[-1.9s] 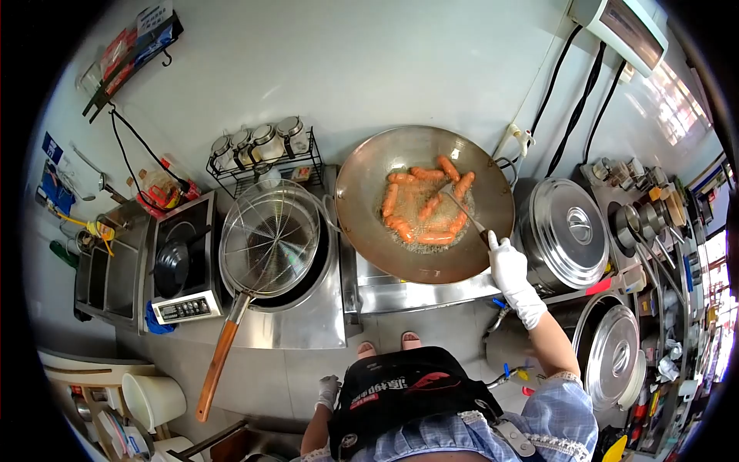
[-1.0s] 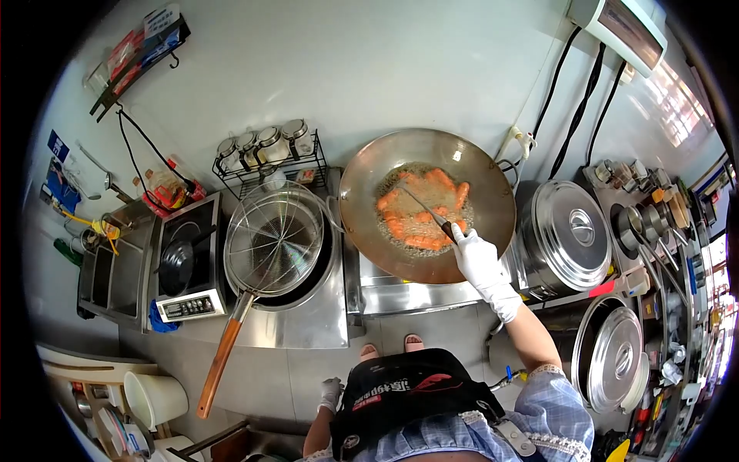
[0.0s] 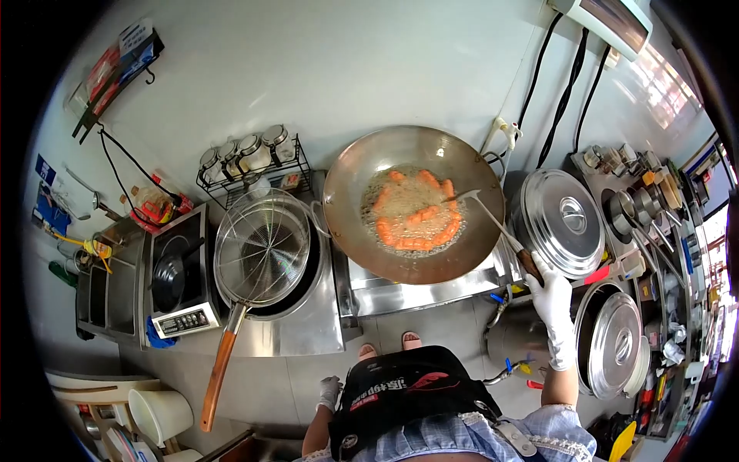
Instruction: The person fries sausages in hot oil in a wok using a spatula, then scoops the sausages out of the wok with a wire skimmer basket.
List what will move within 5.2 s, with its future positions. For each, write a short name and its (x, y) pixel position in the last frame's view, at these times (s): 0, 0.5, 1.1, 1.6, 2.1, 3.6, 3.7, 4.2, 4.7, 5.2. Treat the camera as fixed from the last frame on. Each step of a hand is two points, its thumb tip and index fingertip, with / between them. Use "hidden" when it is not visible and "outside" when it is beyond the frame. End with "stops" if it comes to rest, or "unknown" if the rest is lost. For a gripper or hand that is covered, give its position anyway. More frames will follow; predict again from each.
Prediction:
metal spatula with wooden handle: (500, 226) (510, 259) (500, 265) (495, 264) (481, 265) (432, 239) (429, 238) (436, 240) stops
large wire skimmer with wooden handle: (261, 253) (261, 253) (261, 253) (261, 253) (261, 253) (261, 253) (262, 255) (262, 256) (217, 245) (253, 241)
batch of small sausages: (415, 211) (415, 211) (415, 211) (415, 211) (415, 211) (401, 219) stops
left hand: (336, 375)/(340, 378) (337, 373)/(341, 375) (338, 374)/(341, 378) (338, 376)/(342, 378) (339, 374)/(342, 377) (212, 354)/(211, 359) (222, 357)/(220, 365) (263, 371)/(272, 371) (246, 381)/(244, 377) (238, 373)/(229, 366)
right hand: (531, 276)/(537, 252) (542, 302)/(547, 278) (536, 308)/(540, 283) (533, 308)/(536, 284) (516, 306)/(519, 281) (468, 282)/(469, 259) (464, 281)/(466, 257) (468, 281)/(469, 256) (468, 276)/(470, 252) (471, 276)/(472, 251)

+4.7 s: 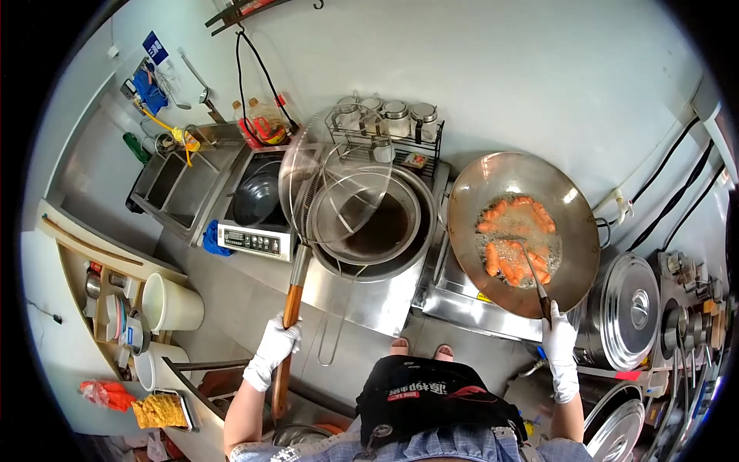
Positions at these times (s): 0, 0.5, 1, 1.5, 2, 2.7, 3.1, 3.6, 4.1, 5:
metal spatula with wooden handle: (535, 275) (536, 275) (551, 278) (555, 282) (547, 278) (574, 286) (558, 309) (540, 250) (559, 281) (551, 246)
large wire skimmer with wooden handle: (330, 187) (366, 200) (363, 198) (367, 200) (360, 205) (312, 190) (285, 152) (314, 146) (332, 141) (336, 135)
batch of small sausages: (516, 240) (516, 240) (516, 240) (518, 241) (517, 242) (526, 241) (536, 240) (527, 224) (536, 245) (537, 226)
left hand: (300, 326)/(300, 321) (294, 314)/(289, 304) (296, 319)/(287, 303) (304, 315)/(297, 300) (306, 313)/(298, 298) (316, 325)/(309, 314) (327, 334)/(323, 326) (339, 343)/(334, 333) (349, 342)/(346, 331) (350, 337)/(347, 327)
right hand: (545, 322)/(556, 301) (549, 322)/(560, 301) (562, 333)/(573, 311) (564, 338)/(575, 317) (560, 333)/(571, 311) (591, 344)/(602, 319) (572, 358)/(583, 337) (545, 291)/(556, 278) (568, 323)/(576, 304) (560, 288)/(568, 270)

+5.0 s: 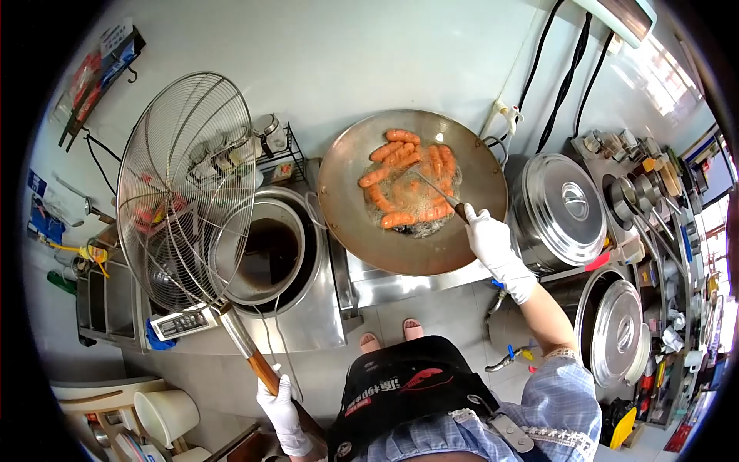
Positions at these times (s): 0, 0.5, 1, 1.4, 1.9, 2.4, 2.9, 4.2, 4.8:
metal spatula with wooden handle: (440, 192) (507, 222) (492, 259) (434, 227) (442, 204) (470, 246) (466, 225) (480, 224) (459, 227)
large wire skimmer with wooden handle: (186, 196) (209, 182) (221, 181) (214, 189) (204, 198) stops
batch of small sausages: (409, 181) (412, 198) (412, 198) (405, 186) (410, 176) (413, 203) (410, 198) stops
right hand: (471, 227)/(470, 205) (546, 269)/(549, 242) (532, 302)/(534, 275) (463, 268)/(467, 244) (473, 244)/(474, 221) (505, 290)/(506, 264) (497, 273)/(502, 247) (514, 280)/(520, 253) (483, 280)/(492, 256)

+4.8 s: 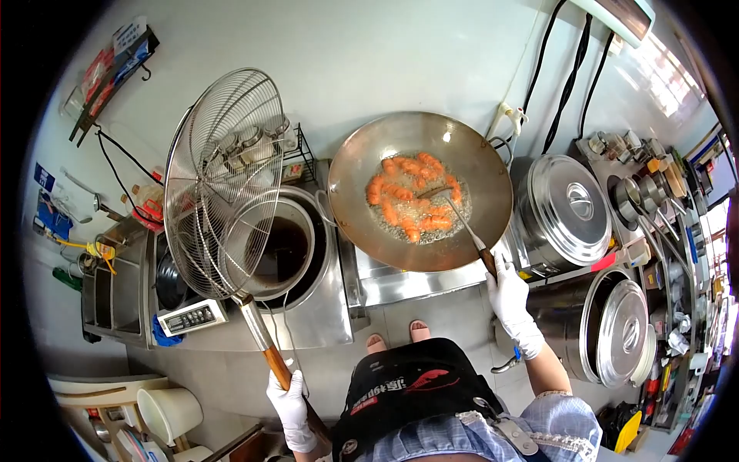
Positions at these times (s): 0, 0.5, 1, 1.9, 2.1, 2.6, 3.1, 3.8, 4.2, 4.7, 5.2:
metal spatula with wooden handle: (466, 226) (456, 218) (456, 218) (456, 218) (456, 218) (456, 218) (470, 210) (483, 266) (463, 257) (438, 190) (474, 233)
large wire skimmer with wooden handle: (223, 191) (204, 200) (168, 225) (160, 242) (167, 240) (188, 218) (217, 195) (237, 183) (231, 190) (221, 195) (231, 190)
batch of small sausages: (413, 196) (413, 196) (413, 196) (413, 196) (413, 196) (413, 196) (413, 196) (413, 196) (414, 195) (409, 172) (426, 201)
left hand: (299, 371)/(291, 361) (287, 376)/(279, 368) (268, 392)/(260, 385) (264, 402)/(257, 396) (265, 400)/(259, 395) (274, 389)/(267, 381) (286, 374)/(280, 364) (296, 363)/(289, 353) (294, 367)/(287, 358) (292, 370)/(287, 363) (298, 368)/(292, 358)
right hand: (489, 277)/(499, 252) (429, 324)/(428, 314) (388, 288)/(386, 292) (394, 270)/(395, 273) (396, 267)/(403, 268) (442, 277)/(448, 258) (501, 257)/(499, 232) (521, 317)/(519, 287) (500, 309)/(495, 276) (467, 230)/(461, 210) (509, 276)/(499, 252)

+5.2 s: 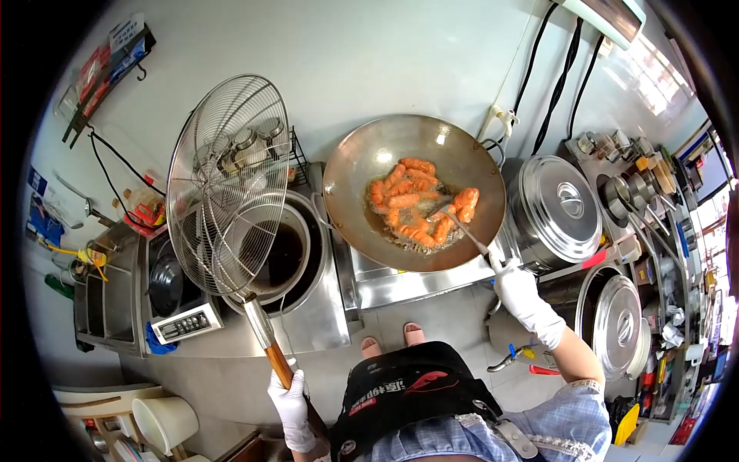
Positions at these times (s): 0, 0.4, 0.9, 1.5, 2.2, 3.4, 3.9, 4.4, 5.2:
metal spatula with wooden handle: (468, 233) (423, 227) (440, 184) (433, 236) (461, 204) (436, 231) (450, 189) (461, 244) (452, 188)
large wire skimmer with wooden handle: (227, 192) (226, 192) (222, 198) (225, 197) (228, 191) (242, 182) (232, 191) (247, 174) (233, 192)
batch of small sausages: (420, 202) (408, 195) (414, 185) (411, 209) (423, 203) (408, 186) (405, 186) (414, 206) (417, 193)
right hand: (504, 274)/(494, 250) (454, 269)/(452, 243) (471, 218)/(463, 196) (465, 276)/(460, 251) (497, 241)/(488, 219) (466, 270)/(464, 245) (483, 226)/(474, 205) (492, 281)/(484, 257) (484, 226)/(475, 204)

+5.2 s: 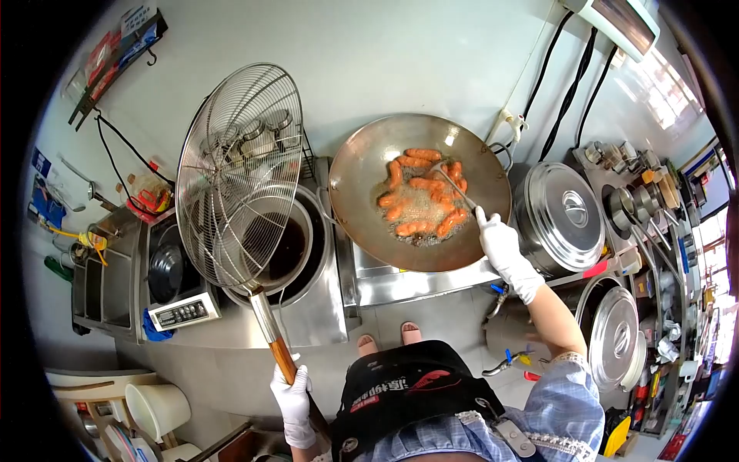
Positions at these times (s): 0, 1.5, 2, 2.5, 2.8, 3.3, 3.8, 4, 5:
metal spatula with wooden handle: (458, 189) (481, 201) (500, 250) (484, 252) (444, 236) (455, 191) (454, 242) (429, 224) (477, 214)
large wire skimmer with wooden handle: (239, 182) (264, 165) (288, 159) (278, 162) (266, 166) (252, 175) (257, 169) (259, 168) (253, 174)
batch of small sausages: (424, 193) (421, 203) (423, 195) (423, 195) (414, 185) (414, 182) (425, 203) (413, 191) (422, 211)
left hand: (305, 367)/(298, 356) (307, 354)/(300, 343) (316, 349)/(309, 338) (315, 351)/(307, 340) (312, 354)/(304, 342) (308, 361)/(300, 349) (310, 356)/(302, 345) (311, 358)/(303, 346) (312, 363)/(304, 353)
right hand: (489, 230)/(481, 207) (509, 249)/(506, 221) (545, 300)/(542, 270) (522, 302)/(520, 274) (476, 280)/(473, 253) (487, 231)/(479, 210) (491, 286)/(485, 258) (462, 264)/(459, 238) (510, 259)/(506, 231)

